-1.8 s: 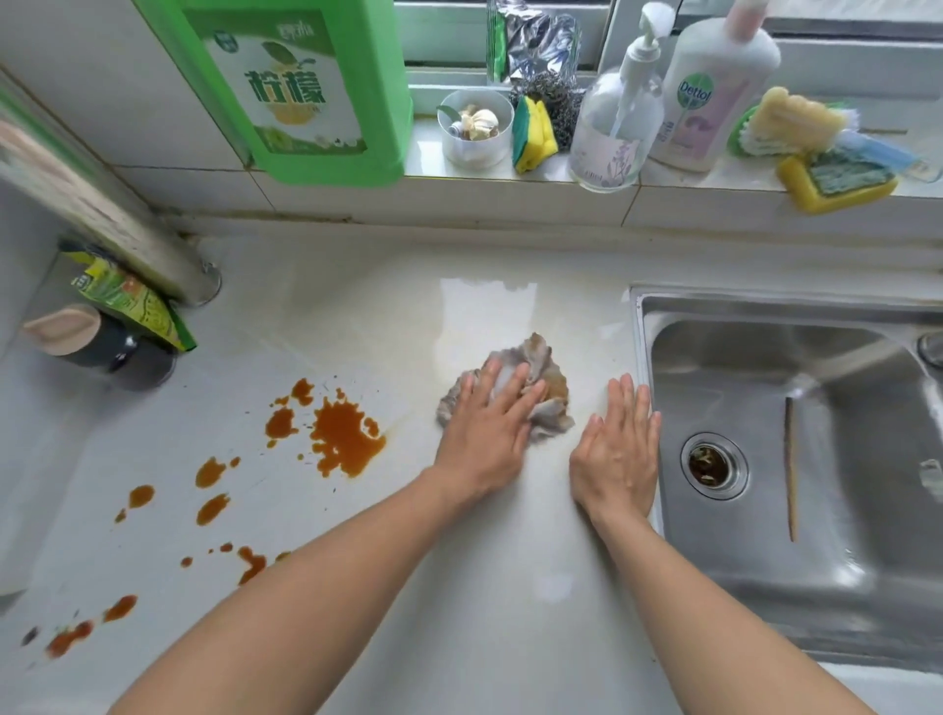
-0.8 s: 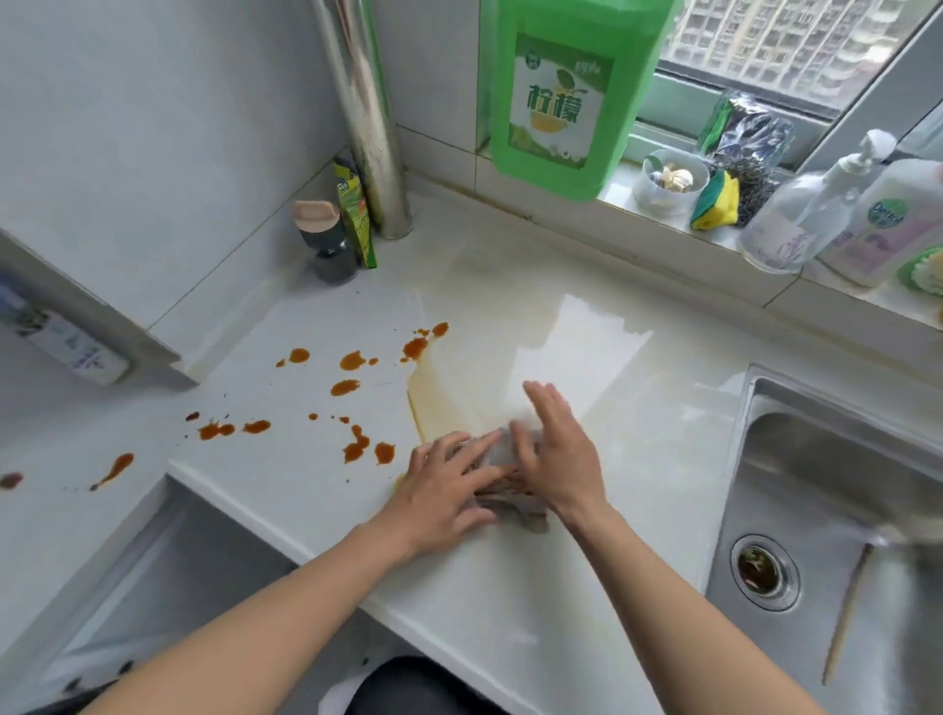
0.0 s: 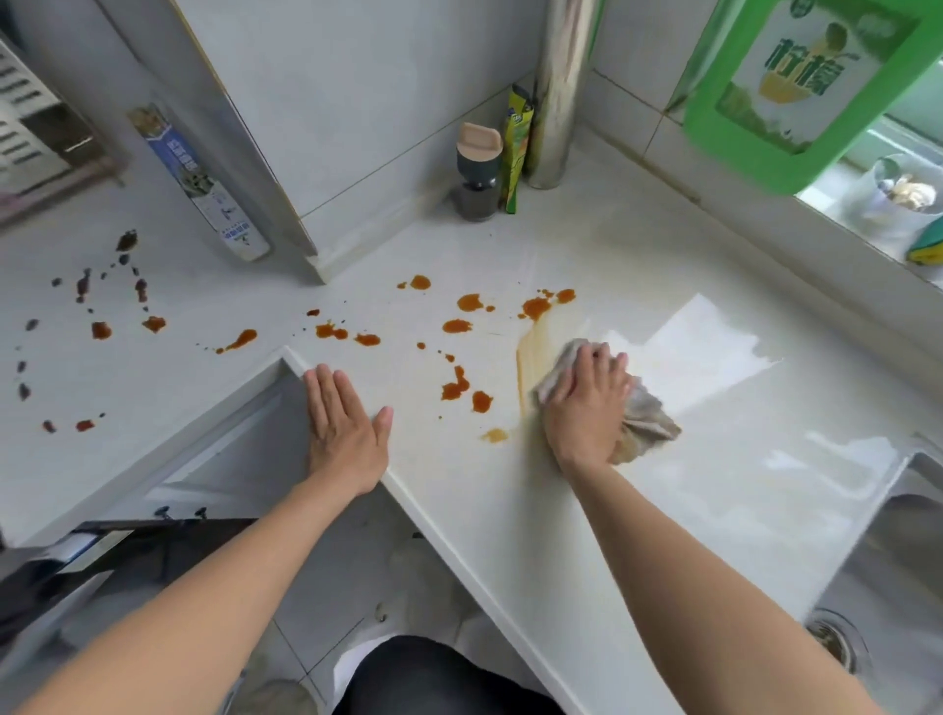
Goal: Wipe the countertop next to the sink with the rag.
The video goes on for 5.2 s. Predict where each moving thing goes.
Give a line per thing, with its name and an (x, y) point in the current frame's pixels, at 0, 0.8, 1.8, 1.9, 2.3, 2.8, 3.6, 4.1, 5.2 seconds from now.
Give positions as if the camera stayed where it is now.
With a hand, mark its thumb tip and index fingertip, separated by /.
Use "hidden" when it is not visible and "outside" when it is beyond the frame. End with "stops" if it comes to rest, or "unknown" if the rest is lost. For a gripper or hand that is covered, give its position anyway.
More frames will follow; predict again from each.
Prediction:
pinkish-grey cloth rag: (611, 401) (571, 428) (591, 422) (496, 439) (657, 378) (430, 432) (394, 377) (732, 411) (484, 365)
left hand: (384, 405)/(331, 375) (383, 405)/(331, 377) (386, 410)/(337, 377) (385, 409)/(337, 377) (383, 411)/(335, 376) (376, 407)/(335, 374) (336, 379)/(332, 384) (345, 377)/(338, 393) (345, 383)/(337, 385)
right hand: (576, 374)/(594, 346) (535, 424)/(525, 384) (557, 410)/(581, 380) (462, 429)/(472, 390) (646, 369)/(643, 344) (425, 441)/(418, 409) (403, 388)/(396, 362) (708, 410)/(730, 406) (494, 383)/(491, 357)

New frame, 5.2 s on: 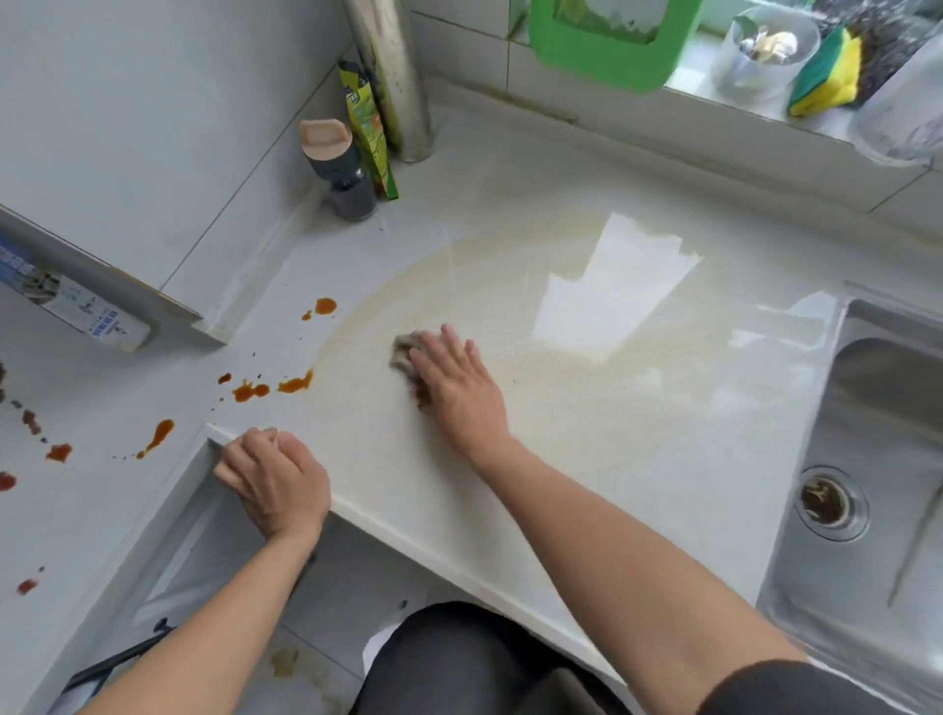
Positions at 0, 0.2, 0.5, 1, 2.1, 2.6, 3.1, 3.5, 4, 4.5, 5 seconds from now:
pinkish-grey cloth rag: (420, 369) (690, 314) (596, 449) (556, 477) (632, 319) (399, 356) (394, 403) (450, 307) (241, 414) (375, 313) (710, 307)
left hand: (284, 440)/(278, 444) (287, 442)/(277, 437) (458, 403)/(452, 390) (580, 458)/(530, 408) (660, 335)/(650, 326) (412, 358)/(376, 320) (412, 418)/(383, 365) (256, 446)/(248, 431) (257, 461)/(229, 440) (255, 459)/(231, 432) (391, 386)/(385, 340)
right hand: (436, 383)/(425, 357) (686, 346)/(693, 309) (590, 489)/(598, 427) (794, 423)/(836, 415) (810, 420)/(808, 425) (805, 423)/(823, 420) (393, 411)/(385, 366) (452, 331)/(443, 280) (236, 442)/(239, 417) (363, 314)/(371, 297) (674, 318)/(701, 294)

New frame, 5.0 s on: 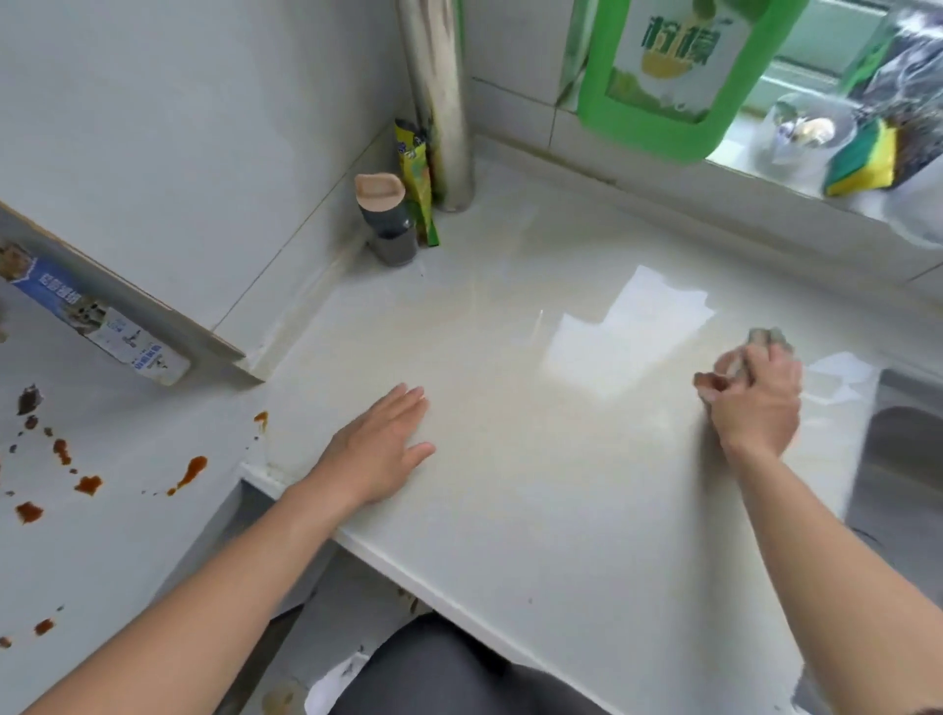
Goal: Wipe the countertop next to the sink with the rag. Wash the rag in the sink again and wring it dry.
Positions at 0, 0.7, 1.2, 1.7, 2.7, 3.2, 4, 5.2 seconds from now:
pinkish-grey cloth rag: (746, 369) (711, 503) outside outside outside outside outside outside
left hand: (430, 434)/(424, 386) (424, 449)/(427, 409) (865, 652)/(822, 551) outside outside outside outside outside
right hand: (709, 377)/(735, 355) (684, 524)/(694, 485) outside outside outside outside outside outside

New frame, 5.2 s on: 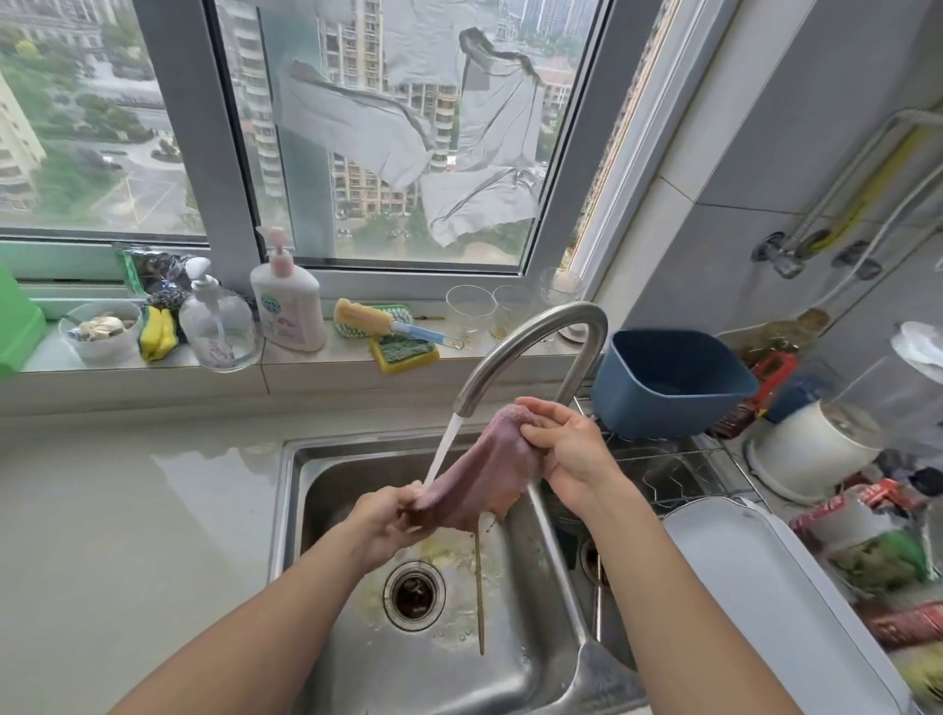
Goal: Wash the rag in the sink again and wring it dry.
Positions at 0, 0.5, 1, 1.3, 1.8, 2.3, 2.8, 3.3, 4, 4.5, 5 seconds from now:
pinkish-grey cloth rag: (479, 475) (440, 471) (452, 478) (437, 478) (431, 489) (435, 475) (430, 462) (440, 455) (447, 477) (445, 505) (435, 469)
left hand: (422, 504)/(430, 493) (440, 454)/(448, 460) (442, 488)/(454, 436) (422, 516)/(449, 464) (427, 497)/(421, 480) (406, 489)/(420, 467) (369, 469)/(389, 462) (461, 432)/(470, 464) (447, 463)/(462, 454) (428, 496)/(449, 467) (428, 500)/(430, 491)
right hand: (521, 434)/(516, 407) (463, 445)/(455, 428) (452, 474)/(427, 453) (427, 512)/(402, 472) (419, 513)/(409, 489) (437, 466)/(424, 482) (480, 448)/(475, 447) (442, 460)/(440, 450) (422, 494)/(418, 457) (433, 521)/(438, 495) (436, 489)/(430, 448)

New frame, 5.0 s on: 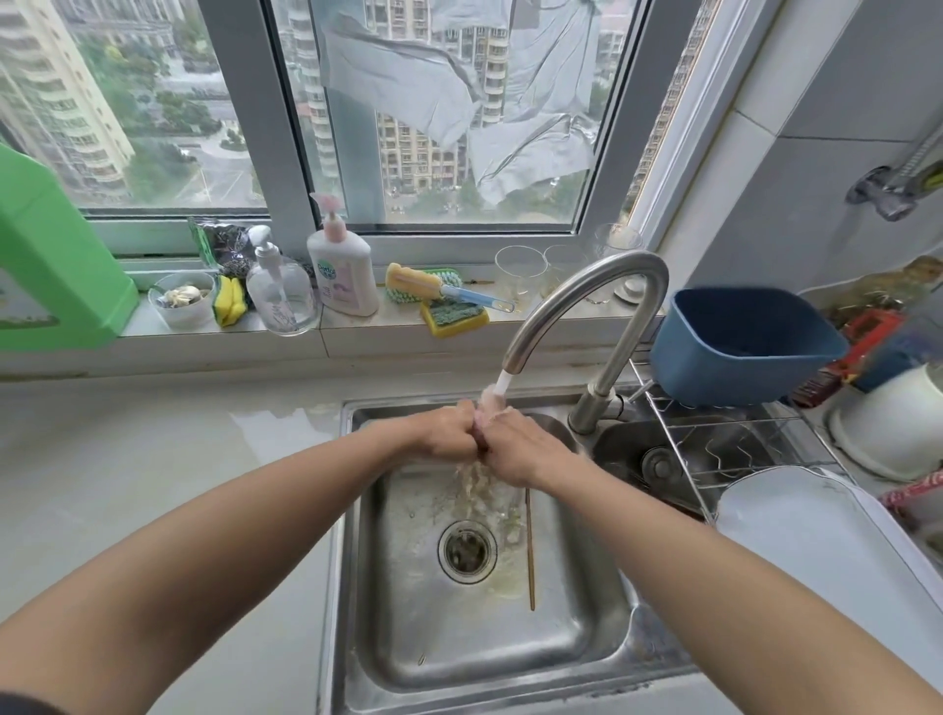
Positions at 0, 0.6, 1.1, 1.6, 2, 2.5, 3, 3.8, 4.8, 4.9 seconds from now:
pinkish-grey cloth rag: (485, 427) (481, 425) (485, 416) (504, 421) (508, 452) (476, 430) (478, 423) (474, 444) (497, 439) (494, 436)
left hand: (478, 456)/(480, 449) (433, 423)/(428, 429) (461, 389)/(474, 405) (475, 442)/(489, 380) (506, 450)/(497, 415) (462, 453)/(474, 447) (480, 414)/(470, 407) (472, 407)/(483, 414) (490, 449)/(493, 394) (482, 470)/(501, 400)
right hand: (486, 446)/(479, 407) (535, 420)/(521, 424) (513, 438)/(515, 399) (481, 435)/(485, 417) (475, 478)/(476, 459) (484, 444)/(474, 411) (484, 421)/(484, 416) (508, 384)/(497, 391) (493, 425)/(473, 417) (485, 451)/(465, 422)

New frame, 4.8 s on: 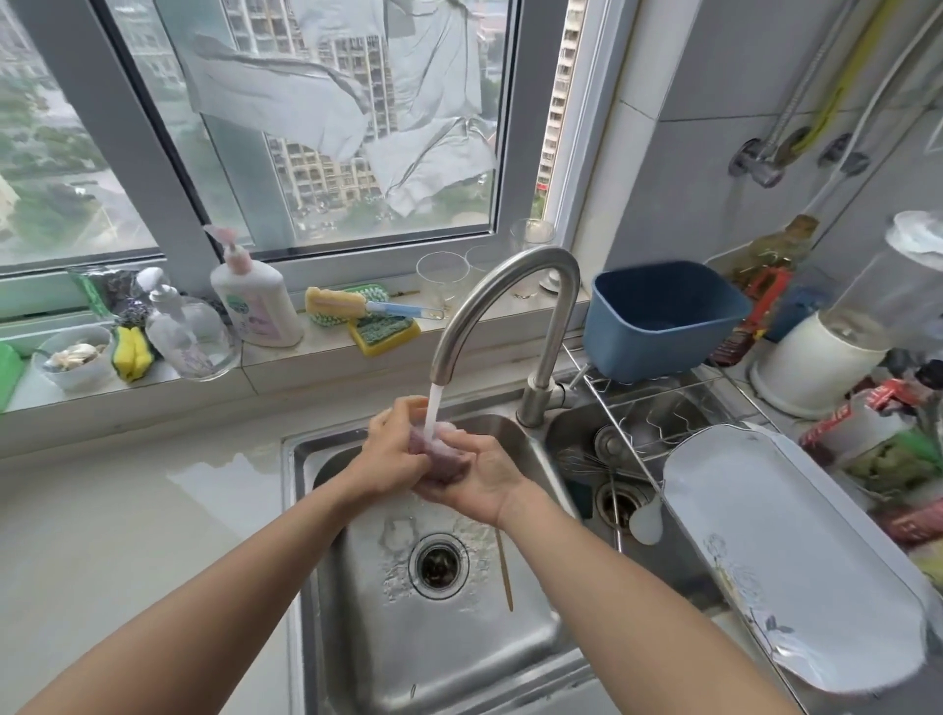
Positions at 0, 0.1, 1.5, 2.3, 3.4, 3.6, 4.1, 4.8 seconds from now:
pinkish-grey cloth rag: (439, 453) (435, 450) (424, 428) (426, 427) (447, 456) (444, 441) (423, 428) (417, 446)
left hand: (432, 464)/(430, 407) (427, 487)/(438, 412) (416, 453)/(412, 426) (414, 395)/(414, 393) (455, 476)/(436, 432) (461, 463)/(442, 439) (446, 454)/(439, 435) (438, 476)/(413, 443)
right hand: (433, 439)/(412, 434) (427, 467)/(404, 441) (446, 418)/(453, 437) (466, 460)/(440, 435) (436, 494)/(423, 471) (479, 412)/(488, 403) (564, 373)/(570, 359) (459, 439)/(457, 444)

